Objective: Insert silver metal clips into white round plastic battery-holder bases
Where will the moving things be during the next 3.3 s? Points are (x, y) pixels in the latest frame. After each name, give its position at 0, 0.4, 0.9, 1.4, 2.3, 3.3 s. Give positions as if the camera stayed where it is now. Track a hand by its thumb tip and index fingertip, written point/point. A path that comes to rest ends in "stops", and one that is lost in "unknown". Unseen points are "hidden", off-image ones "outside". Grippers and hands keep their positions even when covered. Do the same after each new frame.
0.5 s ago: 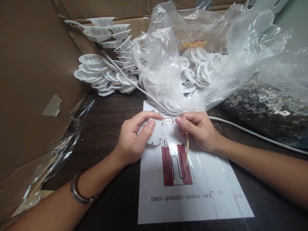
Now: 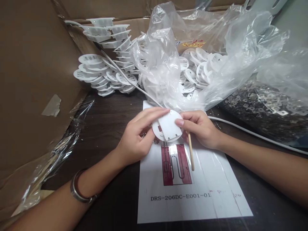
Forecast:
white round plastic battery-holder base: (168, 126) (171, 131) (167, 133) (159, 126) (166, 121) (162, 120)
thin wooden stick: (190, 146) (193, 150) (189, 152) (179, 145) (186, 145) (176, 150)
left hand: (155, 129)/(170, 111) (165, 137)/(183, 130) (167, 135)/(179, 128) (162, 123)/(159, 111) (156, 114)/(162, 110) (156, 119)/(159, 105)
right hand: (175, 121)/(183, 134) (174, 118)/(184, 137) (177, 115)/(181, 145) (169, 128)/(176, 137) (173, 113)/(181, 132) (178, 138)/(182, 141)

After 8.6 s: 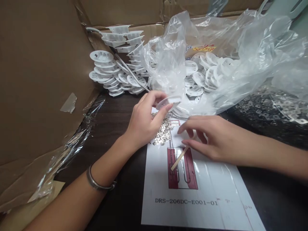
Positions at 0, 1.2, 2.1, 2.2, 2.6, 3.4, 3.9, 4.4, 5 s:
white round plastic battery-holder base: (168, 103) (163, 113) (163, 113) (164, 113) (165, 110) (158, 114) (160, 116) (158, 116) (155, 114)
thin wooden stick: (183, 154) hidden hidden hidden (191, 116) (185, 116) (183, 119) (183, 118) (184, 115)
left hand: (168, 106)/(167, 102) (164, 116)/(163, 112) (164, 117)/(164, 114) (165, 118)/(165, 114) (166, 125)/(166, 115) (157, 112)/(156, 104) (161, 113)/(161, 105) (158, 113)/(158, 107) (155, 112)/(154, 107)

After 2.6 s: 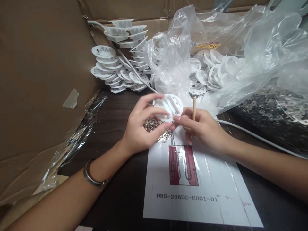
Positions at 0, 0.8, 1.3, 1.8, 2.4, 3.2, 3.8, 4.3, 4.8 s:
white round plastic battery-holder base: (168, 108) (160, 111) (162, 114) (160, 113) (158, 112) (160, 117) (160, 117) (162, 120) (167, 127)
thin wooden stick: (194, 114) (188, 114) (185, 117) (185, 116) (187, 113) (193, 110) (185, 118) (205, 102) (191, 113)
small silver metal clip: hidden hidden hidden hidden hidden (180, 131) (178, 130) (178, 110) (170, 115)
left hand: (169, 123)/(169, 112) (160, 109)/(159, 102) (164, 111)/(163, 102) (161, 111)/(161, 105) (158, 109)/(157, 104) (160, 113)/(161, 106) (159, 112)/(160, 105) (162, 117)/(163, 111) (167, 123)/(170, 117)
right hand: (171, 119)/(180, 124) (176, 121)/(176, 123) (174, 125)/(176, 129) (174, 126)/(176, 128) (175, 120)/(176, 124) (175, 117)/(174, 119) (180, 129)/(180, 132) (179, 106)/(179, 110) (172, 117)/(172, 120)

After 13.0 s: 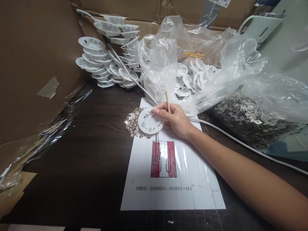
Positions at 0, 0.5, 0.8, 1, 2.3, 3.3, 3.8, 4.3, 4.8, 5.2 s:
white round plastic battery-holder base: (151, 121) (150, 120) (150, 121) (150, 120) (145, 124) (144, 127) (142, 125) (142, 124) (144, 127) (145, 127)
thin wooden stick: (168, 106) (168, 105) (168, 106) (169, 106) (170, 108) (166, 109) (170, 98) (164, 113) (173, 102) (169, 105)
right hand: (152, 110)/(154, 114) (152, 111)/(154, 115) (152, 111)/(153, 115) (152, 110)/(154, 114) (152, 110)/(152, 112) (149, 118)/(153, 114) (171, 99)/(172, 84) (165, 102)/(168, 99) (164, 103)/(163, 107) (160, 109)/(160, 113)

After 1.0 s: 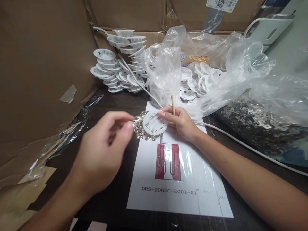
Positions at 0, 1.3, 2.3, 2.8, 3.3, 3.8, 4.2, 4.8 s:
white round plastic battery-holder base: (155, 123) (151, 126) (150, 129) (148, 127) (147, 126) (150, 130) stops
thin wooden stick: (174, 110) (174, 112) (171, 113) (174, 102) (169, 117) (177, 106) (174, 109) (173, 110)
right hand: (158, 113)/(159, 117) (157, 114)/(157, 115) (154, 121)/(158, 117) (176, 103)/(176, 88) (169, 106)/(173, 103) (168, 107)/(168, 111) (165, 112)/(165, 116) (165, 113)/(165, 117)

